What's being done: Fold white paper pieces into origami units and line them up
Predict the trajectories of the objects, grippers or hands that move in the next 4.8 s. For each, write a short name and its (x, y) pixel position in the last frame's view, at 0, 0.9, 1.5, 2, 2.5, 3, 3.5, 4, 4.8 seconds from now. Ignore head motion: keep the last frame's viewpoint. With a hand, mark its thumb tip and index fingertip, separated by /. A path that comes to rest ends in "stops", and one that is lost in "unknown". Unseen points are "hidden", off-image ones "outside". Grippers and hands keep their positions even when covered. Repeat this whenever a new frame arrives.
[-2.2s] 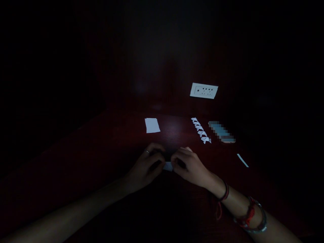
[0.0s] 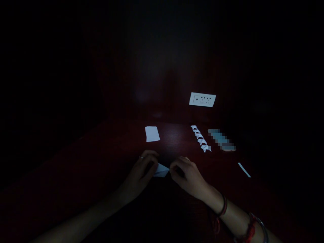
small folded white paper: (161, 170) (170, 174) (164, 171) (162, 171) (161, 170) (161, 172) (164, 174) stops
left hand: (156, 162)/(159, 164) (160, 174)/(166, 170) (158, 168)/(161, 167) (158, 165)/(163, 161) (158, 163)/(162, 161) (157, 167)/(161, 164) (155, 167)/(160, 167) (151, 171)/(155, 173) (152, 180)/(160, 175)
right hand: (173, 171)/(171, 173) (173, 166)/(173, 162) (168, 179)/(166, 171) (169, 178)/(163, 177) (168, 177)/(162, 176) (168, 180)/(161, 176) (174, 180)/(169, 176) (176, 174)/(167, 165) (178, 172)/(166, 163)

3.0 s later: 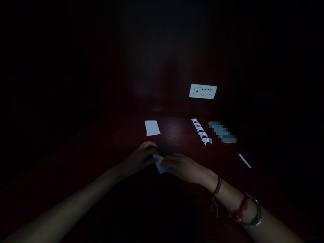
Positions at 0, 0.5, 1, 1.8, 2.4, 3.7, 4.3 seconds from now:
small folded white paper: (161, 164) (164, 166) (164, 165) (165, 166) (165, 161) (167, 162) (167, 163)
left hand: (157, 159)/(161, 156) (155, 159)/(160, 159) (151, 163)/(155, 165) (152, 171)/(160, 166) (152, 162)/(157, 154) (155, 162)/(164, 155) (156, 170)/(166, 163)
right hand: (168, 171)/(161, 168) (174, 171)/(169, 167) (176, 165)/(167, 157) (178, 163)/(166, 155) (175, 174)/(172, 174) (172, 169)/(166, 156) (171, 169)/(165, 161)

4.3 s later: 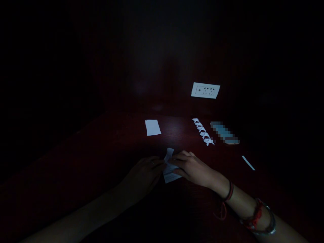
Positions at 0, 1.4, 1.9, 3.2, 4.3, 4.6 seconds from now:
small folded white paper: (171, 167) (171, 169) (170, 168) (177, 171) stops
left hand: (159, 174)/(169, 166) (164, 164)/(166, 163) (162, 160)/(166, 155) (166, 174)/(173, 169) (170, 163)/(172, 154) (168, 162)/(172, 152)
right hand: (175, 174)/(168, 165) (175, 174)/(166, 163) (175, 173)/(169, 150) (176, 159)/(170, 155) (176, 161)/(172, 162) (176, 160)/(173, 161)

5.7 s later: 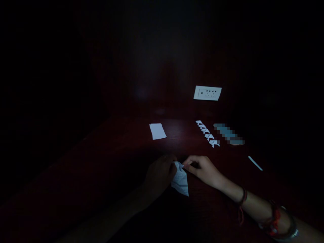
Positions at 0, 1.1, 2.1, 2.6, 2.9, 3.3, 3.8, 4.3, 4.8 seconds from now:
small folded white paper: (180, 178) (171, 150) (172, 157) (172, 151) (171, 151) (171, 154) (171, 150) (175, 150) (174, 148)
left hand: (173, 165)/(178, 163) (170, 156)/(171, 150) (172, 159)/(173, 156) (170, 158)/(171, 153) (170, 158)/(172, 155) (171, 159)/(171, 153) (170, 154)/(170, 147) (171, 158)/(175, 148) (171, 156)/(174, 154)
right hand: (187, 167)/(183, 169) (180, 155)/(177, 155) (180, 158)/(176, 159) (178, 155)/(175, 155) (177, 154)/(171, 151) (177, 155)/(172, 151) (178, 153)/(173, 147) (178, 152)/(174, 149) (178, 153)/(173, 152)

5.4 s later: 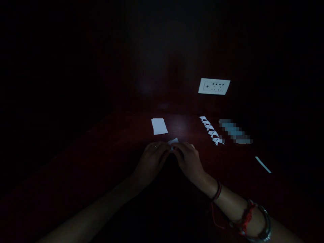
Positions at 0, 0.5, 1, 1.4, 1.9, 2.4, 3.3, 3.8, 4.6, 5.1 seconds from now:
small folded white paper: (173, 144) (172, 146) (170, 151) (169, 150) (168, 154) (169, 153) (170, 150) (169, 159) (174, 156) (176, 157)
left hand: (168, 152)/(174, 149) (168, 152)/(172, 151) (168, 152)/(171, 150) (166, 152)/(170, 152) (168, 155)/(169, 146) (167, 155)/(169, 150) (160, 148)/(163, 145) (163, 153)/(164, 146) (163, 160)/(161, 155) (169, 164)/(172, 156)
right hand: (175, 150)/(170, 147) (174, 150)/(170, 151) (175, 149)/(171, 148) (175, 152)/(171, 152) (174, 151)/(171, 154) (173, 152)/(172, 154) (182, 147)/(178, 139) (180, 155)/(175, 151) (180, 164)/(183, 166) (181, 159)/(177, 151)

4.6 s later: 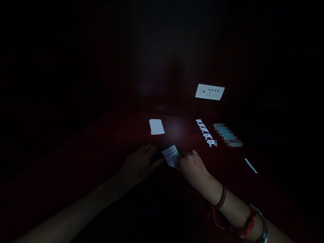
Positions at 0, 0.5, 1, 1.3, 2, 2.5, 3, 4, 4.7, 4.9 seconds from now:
small folded white paper: (171, 156) (173, 156) (172, 158) (173, 157) (172, 158) (173, 157) (173, 159) (173, 162) stops
left hand: (161, 159)/(159, 154) (167, 163)/(170, 155) (168, 161)/(171, 152) (168, 163)/(172, 153) (167, 162)/(172, 148) (168, 160)/(170, 145) (168, 161)/(172, 146) (168, 162)/(173, 157) (168, 162)/(172, 159) (168, 163)/(171, 160)
right hand: (178, 163)/(179, 166) (179, 158)/(174, 151) (177, 159)/(173, 142) (180, 154)/(176, 141) (178, 155)/(175, 140) (177, 155)/(172, 148) (177, 155)/(172, 148) (178, 158)/(172, 157) (179, 158)/(176, 159) (178, 158)/(175, 159)

